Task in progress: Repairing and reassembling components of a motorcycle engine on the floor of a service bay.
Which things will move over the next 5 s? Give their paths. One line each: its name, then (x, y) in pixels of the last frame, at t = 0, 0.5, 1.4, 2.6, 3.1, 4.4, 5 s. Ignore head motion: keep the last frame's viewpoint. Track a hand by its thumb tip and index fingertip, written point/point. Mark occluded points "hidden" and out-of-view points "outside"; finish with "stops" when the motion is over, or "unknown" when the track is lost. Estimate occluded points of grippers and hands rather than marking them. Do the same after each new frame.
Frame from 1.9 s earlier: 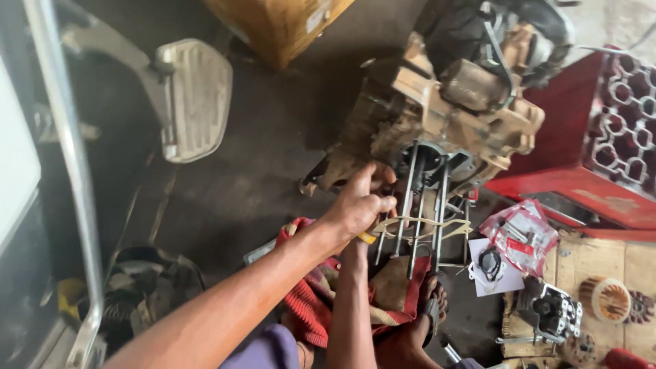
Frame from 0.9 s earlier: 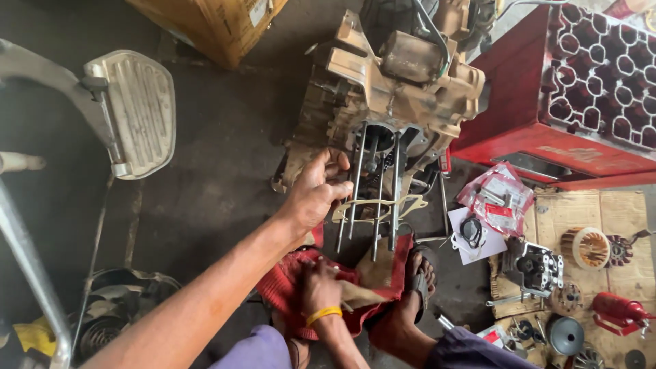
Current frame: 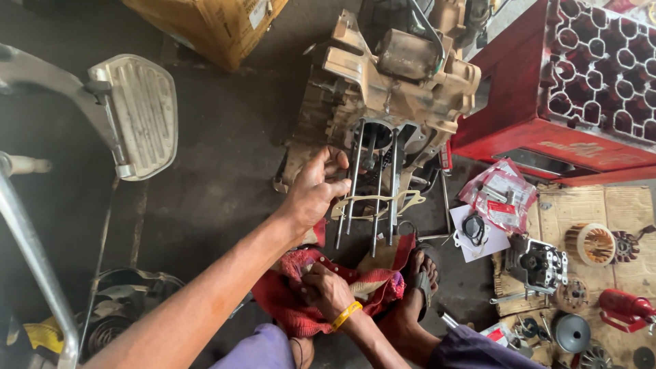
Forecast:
left hand: (349, 186)/(346, 167) (350, 187)/(348, 169) (345, 187)/(343, 167) (347, 182)/(340, 161) (346, 185)/(337, 162) (349, 189)/(342, 165) (341, 189)/(331, 166)
right hand: (303, 293)/(304, 286) (300, 290)/(291, 280) (316, 269)/(311, 260) (352, 181)/(349, 170) (349, 188)/(351, 176) (350, 183)/(352, 173) (417, 179)/(420, 169)

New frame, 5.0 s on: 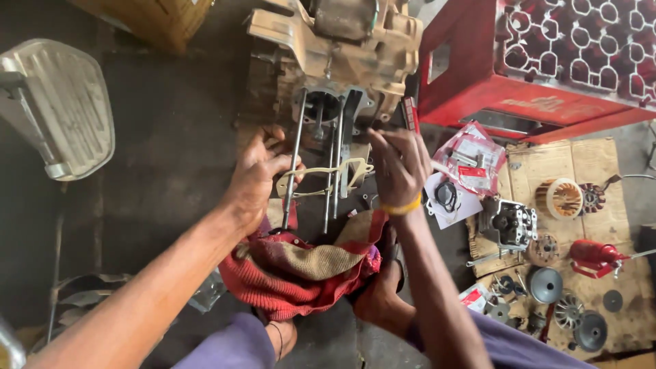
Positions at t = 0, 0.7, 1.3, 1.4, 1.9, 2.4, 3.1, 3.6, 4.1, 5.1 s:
beige cylinder gasket: (326, 177) (330, 180) (328, 172) (330, 169) (329, 170) (331, 168) (324, 169) (325, 174) (324, 179) (341, 180)
flat metal file: hidden (436, 123) (404, 159) (405, 153) (402, 147) (401, 147) (400, 149) (403, 147) (401, 149) (397, 153)
left hand: (295, 158)/(284, 135) (294, 157)/(286, 137) (291, 155)/(285, 135) (292, 156)/(288, 136) (294, 155)/(289, 138) (296, 155)/(293, 141) (292, 155)/(288, 142) (287, 158)/(284, 144) (278, 159)/(267, 137) (280, 160)/(269, 136)
right hand: (373, 141)/(374, 130) (377, 122)/(372, 110) (371, 169)/(366, 151) (365, 157)/(363, 140) (361, 150)/(367, 135) (365, 131)/(366, 125) (366, 161)/(365, 140) (368, 163)/(368, 156) (387, 152)/(385, 139) (351, 166)/(345, 145)

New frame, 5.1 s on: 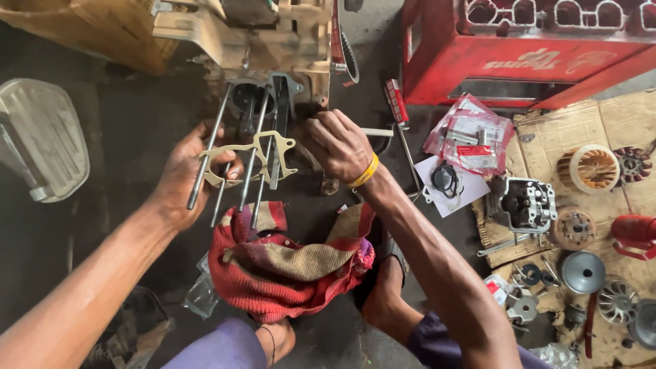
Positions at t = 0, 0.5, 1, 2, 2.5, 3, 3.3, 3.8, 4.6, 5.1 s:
red and beige cloth rag: (287, 264) (287, 264) (293, 267) (319, 256) (319, 256) (319, 256) (319, 256) (319, 256) (319, 256) (286, 272)
beige cylinder gasket: (246, 159) (249, 160) (232, 164) stops
black timing chain: hidden hidden hidden (283, 152) (292, 150) (291, 152) (284, 154) (285, 158) (298, 158) (288, 183)
flat metal file: (359, 130) (361, 165) hidden hidden hidden hidden hidden hidden hidden hidden
left hand: (234, 156)/(224, 135) (234, 156)/(226, 135) (297, 179)/(288, 166) (299, 187)/(310, 204) (301, 185)/(311, 206) (299, 190)/(309, 209) (291, 192)/(301, 212) (277, 191)/(293, 208) (293, 193)/(306, 212) (298, 210)/(304, 231)
right hand: (314, 152)/(300, 131) (369, 163)/(371, 156) (312, 251)/(314, 234) (268, 188)/(262, 175) (307, 212)/(304, 210) (306, 233)/(301, 242) (292, 226)/(284, 239) (269, 219)/(274, 228) (217, 196)/(232, 188) (288, 288)/(288, 263)

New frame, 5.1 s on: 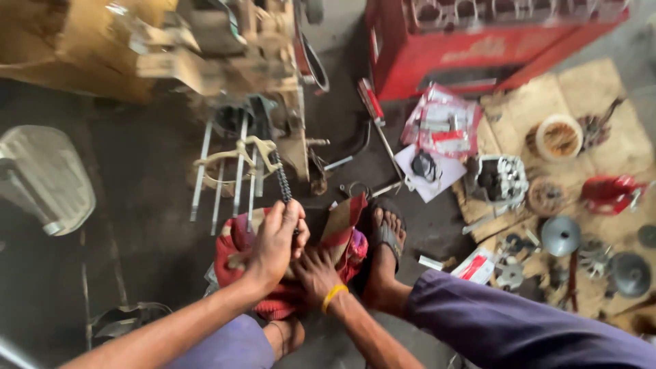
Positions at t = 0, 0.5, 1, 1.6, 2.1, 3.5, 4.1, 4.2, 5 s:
red and beige cloth rag: (292, 261) (312, 212) (277, 227) (277, 248) (259, 219) (75, 241) (204, 252) (202, 291) outside
left hand: (293, 203)/(301, 220) (302, 224)/(297, 223) (280, 231)/(275, 231) (295, 211)/(292, 211) (306, 208)/(304, 205) (133, 162)/(123, 154) (162, 222)/(179, 225) (163, 245)/(190, 250) outside
right hand: (296, 277)/(294, 256) (311, 159)/(309, 134) (294, 178)/(277, 162) (293, 221)/(291, 209) (270, 222)/(272, 206) (323, 280)/(303, 265) (307, 285)/(299, 272) (289, 285)/(285, 264) (0, 351)/(24, 318)

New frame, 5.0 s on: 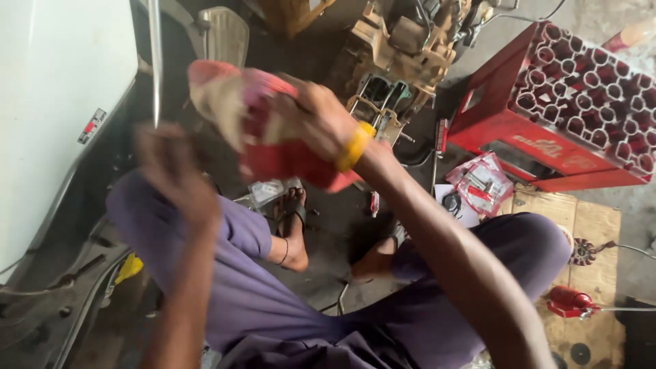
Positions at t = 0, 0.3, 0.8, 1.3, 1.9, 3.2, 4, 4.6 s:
red and beige cloth rag: (272, 123) (210, 137) (231, 109) (315, 72) (329, 43) (350, 225) (447, 142) (340, 268)
left hand: (189, 125)/(190, 125) (255, 118)/(220, 97) (257, 115)/(254, 112) (346, 89)/(346, 78) (349, 78)/(348, 65) (333, 271)/(342, 253) (336, 224)/(343, 210) (345, 243)/(345, 243)
right hand: (270, 100)/(265, 95) (189, 206)/(161, 140) (325, 230)/(324, 195) (517, 269)/(513, 253) (524, 274)/(520, 257) (393, 195)/(383, 191) (446, 174)/(450, 149) (380, 287)/(382, 263)

